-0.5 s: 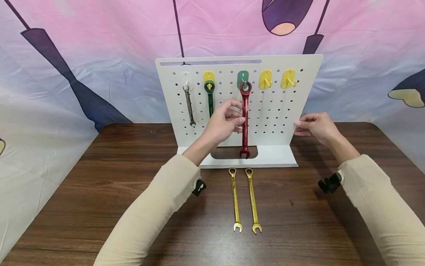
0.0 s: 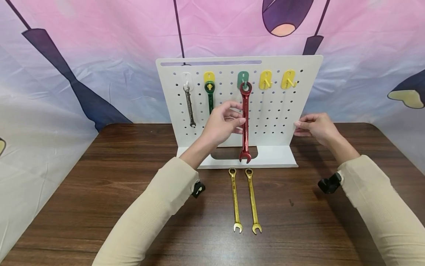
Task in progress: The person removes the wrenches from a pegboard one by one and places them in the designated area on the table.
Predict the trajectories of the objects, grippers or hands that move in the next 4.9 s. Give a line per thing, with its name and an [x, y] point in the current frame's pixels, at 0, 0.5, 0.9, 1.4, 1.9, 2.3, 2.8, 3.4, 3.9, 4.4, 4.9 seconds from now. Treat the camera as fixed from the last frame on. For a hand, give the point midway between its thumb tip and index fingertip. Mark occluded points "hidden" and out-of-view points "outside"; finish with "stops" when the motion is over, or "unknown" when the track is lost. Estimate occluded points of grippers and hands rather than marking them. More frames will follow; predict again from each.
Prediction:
red combination wrench: [246, 122] [247, 122] [248, 120] [248, 121] [244, 130] [238, 141] [229, 152] [220, 170] [218, 181] [217, 191] [219, 198]
left hand: [239, 114] [241, 113] [242, 111] [242, 113] [238, 122] [231, 131] [223, 143] [214, 160] [211, 170] [211, 180] [210, 187]

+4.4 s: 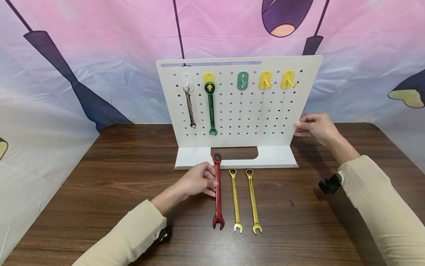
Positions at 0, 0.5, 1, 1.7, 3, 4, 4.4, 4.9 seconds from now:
red combination wrench: [218, 191] [219, 198] [219, 203] stops
left hand: [211, 180] [210, 187] [212, 192] [211, 194] [207, 178] [203, 152] [201, 138] [202, 126]

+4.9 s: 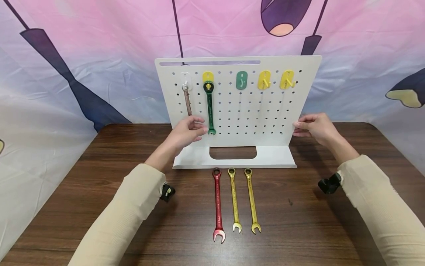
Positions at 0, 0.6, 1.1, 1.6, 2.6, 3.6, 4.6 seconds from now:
green combination wrench: [210, 108] [210, 108] [210, 111] [211, 116] [210, 122] [211, 129] [202, 172]
left hand: [201, 125] [204, 111] [204, 108] [206, 111] [204, 115] [205, 121] [195, 161]

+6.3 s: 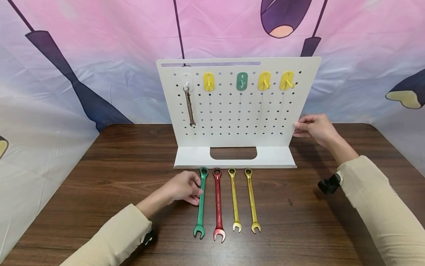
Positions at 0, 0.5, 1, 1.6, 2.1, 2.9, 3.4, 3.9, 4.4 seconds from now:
left hand: [195, 191] [193, 189] [187, 168] [184, 139] [184, 122] [183, 111] stops

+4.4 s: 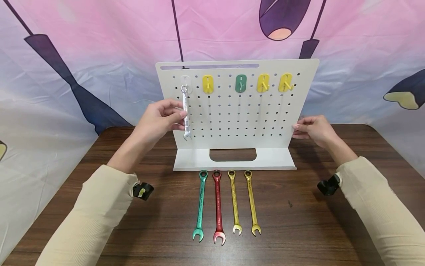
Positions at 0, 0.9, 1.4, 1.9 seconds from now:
small silver wrench: [185, 112] [189, 147] [190, 180] [189, 193]
left hand: [181, 112] [183, 146] [184, 178] [184, 191]

